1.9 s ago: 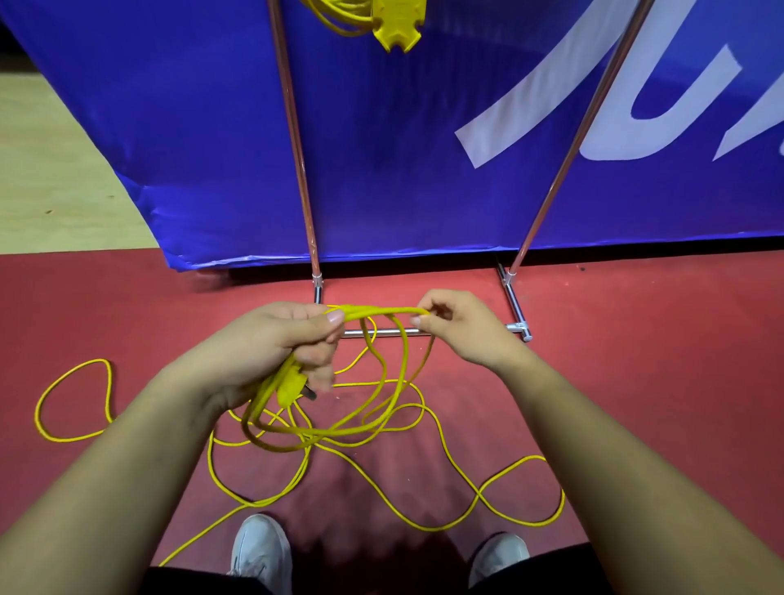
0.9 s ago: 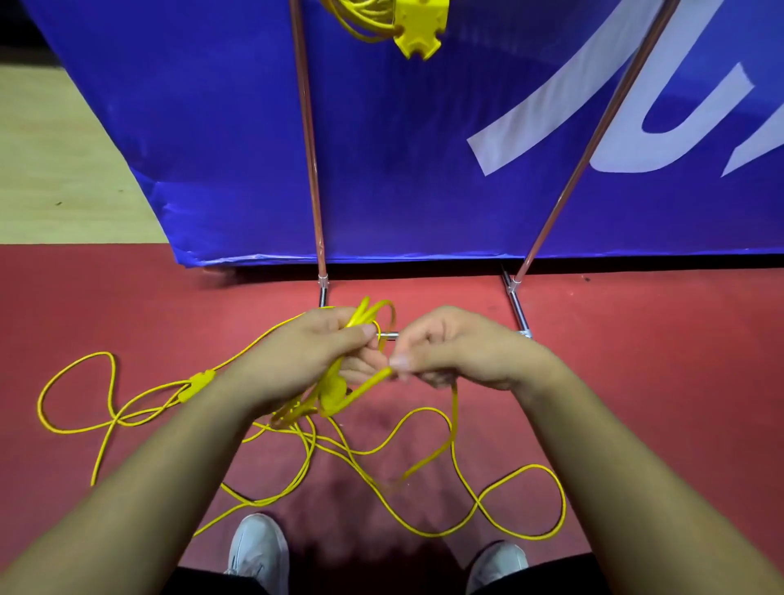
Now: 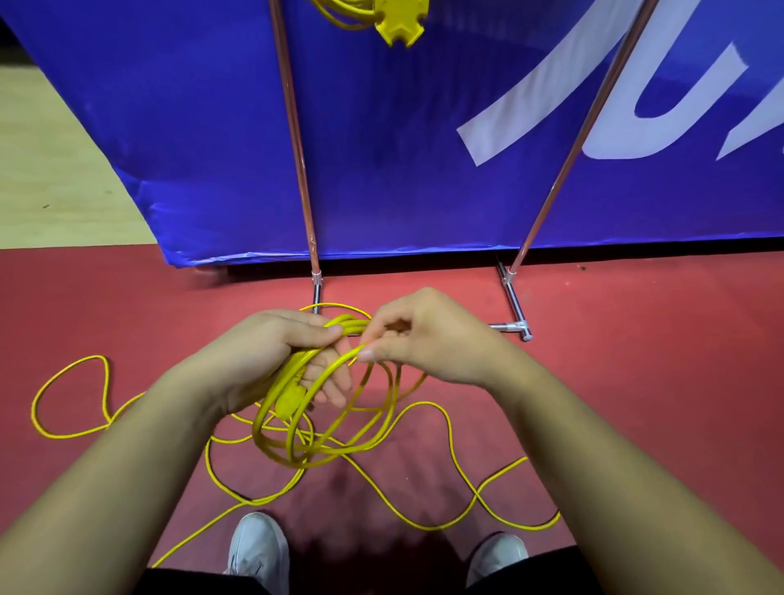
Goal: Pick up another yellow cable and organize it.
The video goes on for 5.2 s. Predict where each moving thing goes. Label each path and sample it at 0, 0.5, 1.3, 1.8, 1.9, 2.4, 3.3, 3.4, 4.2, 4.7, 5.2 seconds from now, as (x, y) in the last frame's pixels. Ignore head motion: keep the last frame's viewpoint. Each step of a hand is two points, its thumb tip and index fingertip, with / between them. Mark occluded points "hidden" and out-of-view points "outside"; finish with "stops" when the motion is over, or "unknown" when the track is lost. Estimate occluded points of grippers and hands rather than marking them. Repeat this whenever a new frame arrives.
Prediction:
long yellow extension cable: (316, 390) (291, 367) (295, 363) (316, 408) (321, 416) (317, 405) (274, 361) (265, 365) (278, 329) (344, 399) (280, 369)
left hand: (345, 338)/(349, 362) (325, 325)/(326, 342) (311, 299)/(315, 316) (344, 354)/(351, 373) (350, 342)/(346, 376) (374, 342)/(362, 364) (302, 287)/(315, 308) (292, 277)/(305, 299) (301, 266)/(315, 279) (329, 292)/(321, 305) (331, 318)/(333, 335)
right hand: (360, 355)/(368, 354) (417, 332)/(420, 327) (416, 322)/(417, 325) (386, 340)/(387, 344) (380, 336)/(385, 341) (367, 356)/(370, 354) (436, 276)/(429, 292) (427, 308)/(438, 327) (426, 346)/(419, 351) (411, 353)/(413, 355) (387, 324)/(394, 329)

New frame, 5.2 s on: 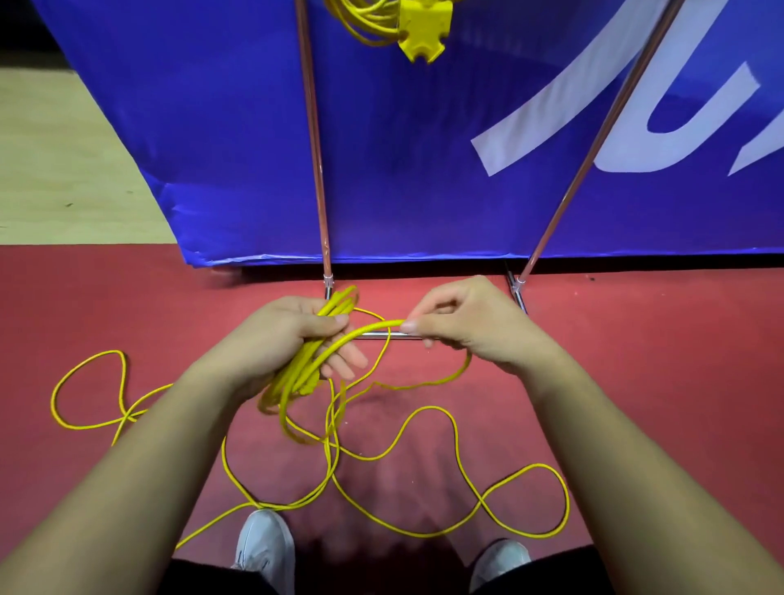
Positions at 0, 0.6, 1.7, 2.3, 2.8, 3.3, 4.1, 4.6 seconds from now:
long yellow extension cable: (304, 366) (292, 374) (309, 381) (315, 362) (325, 342) (317, 376) (309, 384) (319, 365)
left hand: (352, 320)/(353, 336) (328, 342)/(334, 355) (342, 337)/(353, 357) (343, 317)/(344, 331) (313, 271)/(322, 279) (367, 328)/(366, 336) (342, 336)/(354, 347) (327, 305)/(310, 313)
right hand: (405, 326)/(411, 331) (430, 303)/(428, 308) (403, 324)/(398, 334) (433, 341)/(440, 348) (421, 363)/(424, 367) (381, 344)/(392, 364) (398, 318)/(401, 330) (413, 365)/(417, 369)

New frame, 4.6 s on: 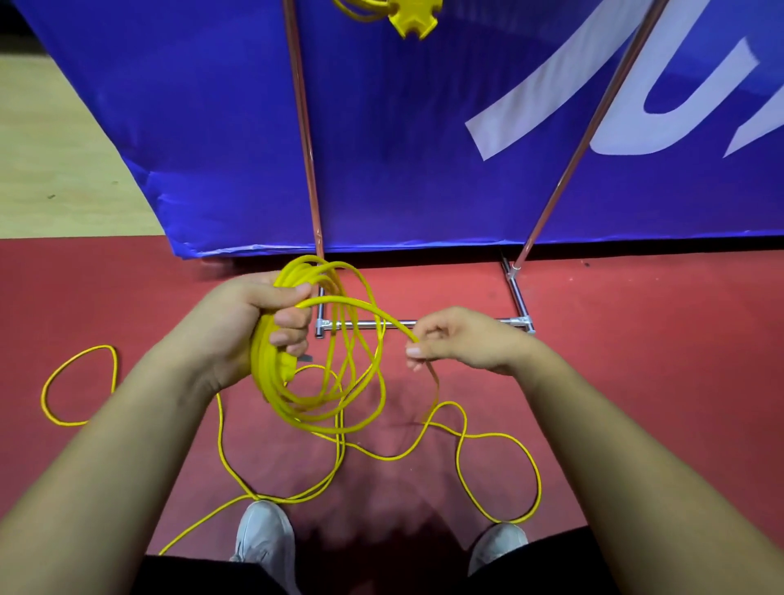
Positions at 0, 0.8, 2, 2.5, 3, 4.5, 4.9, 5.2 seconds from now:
long yellow extension cable: (312, 356) (309, 367) (307, 343) (310, 351) (296, 359) (294, 384) (326, 361) (304, 336)
left hand: (319, 293)/(302, 301) (324, 311)/(321, 319) (294, 249)/(293, 277) (323, 281)/(310, 301) (337, 315)/(348, 320) (342, 315)/(351, 343) (314, 277)/(308, 299) (282, 239)/(304, 259)
right hand: (410, 353)/(413, 357) (411, 342)/(414, 336) (401, 338)/(419, 338) (401, 300)/(398, 298) (407, 287)/(405, 292) (394, 300)/(388, 297) (414, 330)/(418, 335) (415, 340)/(420, 339)

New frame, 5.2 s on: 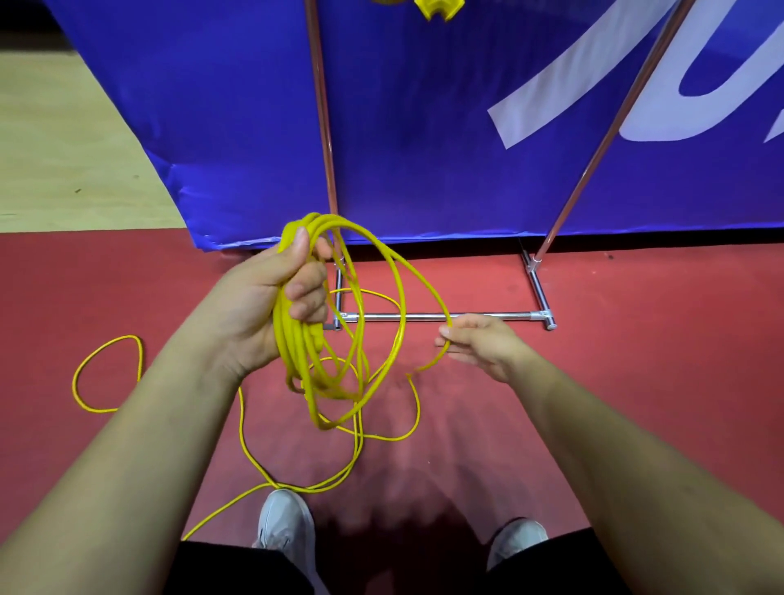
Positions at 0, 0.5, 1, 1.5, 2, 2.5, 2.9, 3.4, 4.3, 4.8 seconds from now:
long yellow extension cable: (328, 329) (331, 360) (322, 349) (350, 365) (335, 362) (315, 355) (338, 374) (320, 369) (309, 339) (328, 366)
left hand: (310, 229)/(332, 250) (376, 308)/(374, 329) (360, 298)/(365, 316) (361, 296)/(361, 301) (371, 316)/(373, 328) (359, 326)/(356, 332) (373, 319)/(372, 330) (361, 310)/(373, 329) (317, 253)/(344, 259) (360, 311)/(350, 318)
right hand: (438, 334)/(442, 333) (397, 319)/(401, 321) (442, 298)/(441, 302) (397, 322)/(412, 333) (393, 309)/(398, 308) (442, 298)/(444, 295) (372, 307)/(381, 307) (417, 313)/(422, 312) (438, 341)/(445, 337) (411, 295)/(409, 302)

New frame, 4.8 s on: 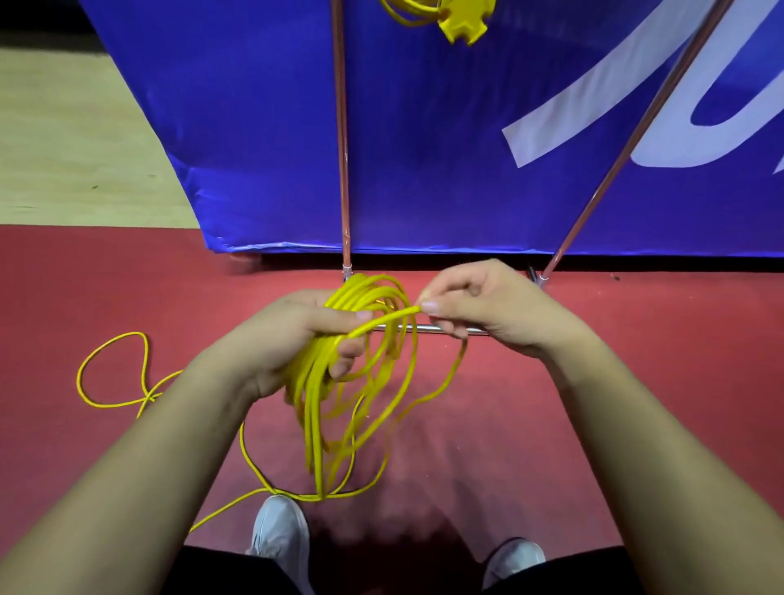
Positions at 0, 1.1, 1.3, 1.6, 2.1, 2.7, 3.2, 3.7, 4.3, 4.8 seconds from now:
long yellow extension cable: (341, 374) (340, 365) (317, 375) (334, 368) (343, 371) (347, 393) (358, 371) (346, 341) (327, 344) (351, 360)
left hand: (375, 321)/(366, 328) (350, 303)/(345, 313) (354, 332)/(361, 337) (355, 324)/(366, 327) (363, 325)/(361, 326) (383, 353)/(393, 360) (378, 331)/(384, 330) (331, 256)/(344, 264) (363, 296)/(373, 301) (376, 300)/(361, 305)
right hand: (425, 308)/(422, 315) (437, 361)/(444, 369) (448, 307)/(440, 318) (445, 284)/(438, 303) (433, 355)/(441, 359) (386, 332)/(388, 329) (426, 332)/(431, 329) (457, 340)/(466, 338) (421, 376)/(433, 375) (444, 351)/(444, 350)

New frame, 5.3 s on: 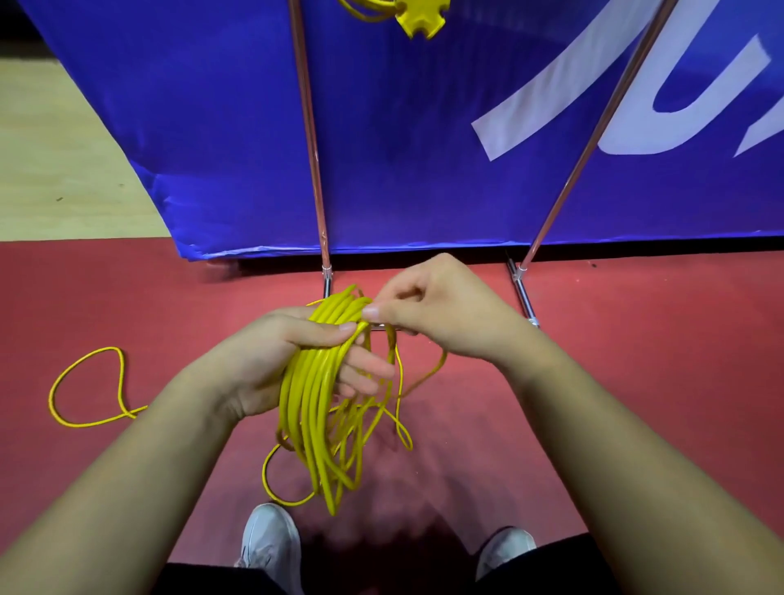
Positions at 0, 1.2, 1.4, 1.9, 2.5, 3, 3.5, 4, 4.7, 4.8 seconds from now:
long yellow extension cable: (322, 395) (321, 386) (305, 373) (318, 400) (306, 361) (282, 334) (343, 376) (316, 389) (308, 379) (310, 377)
left hand: (366, 338)/(374, 344) (339, 316)/(339, 325) (327, 320)/(336, 323) (346, 331)/(357, 344) (302, 257)/(316, 276) (306, 272)/(312, 278) (329, 289)/(334, 295) (350, 337)/(372, 337) (332, 323)/(348, 332) (334, 327)/(355, 324)
right hand: (366, 309)/(379, 322) (386, 357)/(401, 355) (416, 335)/(421, 330) (382, 303)/(381, 298) (420, 372)/(430, 368) (381, 395)/(388, 399) (423, 359)/(426, 362) (385, 305)/(384, 303) (412, 307)/(421, 305) (410, 297)/(419, 294)

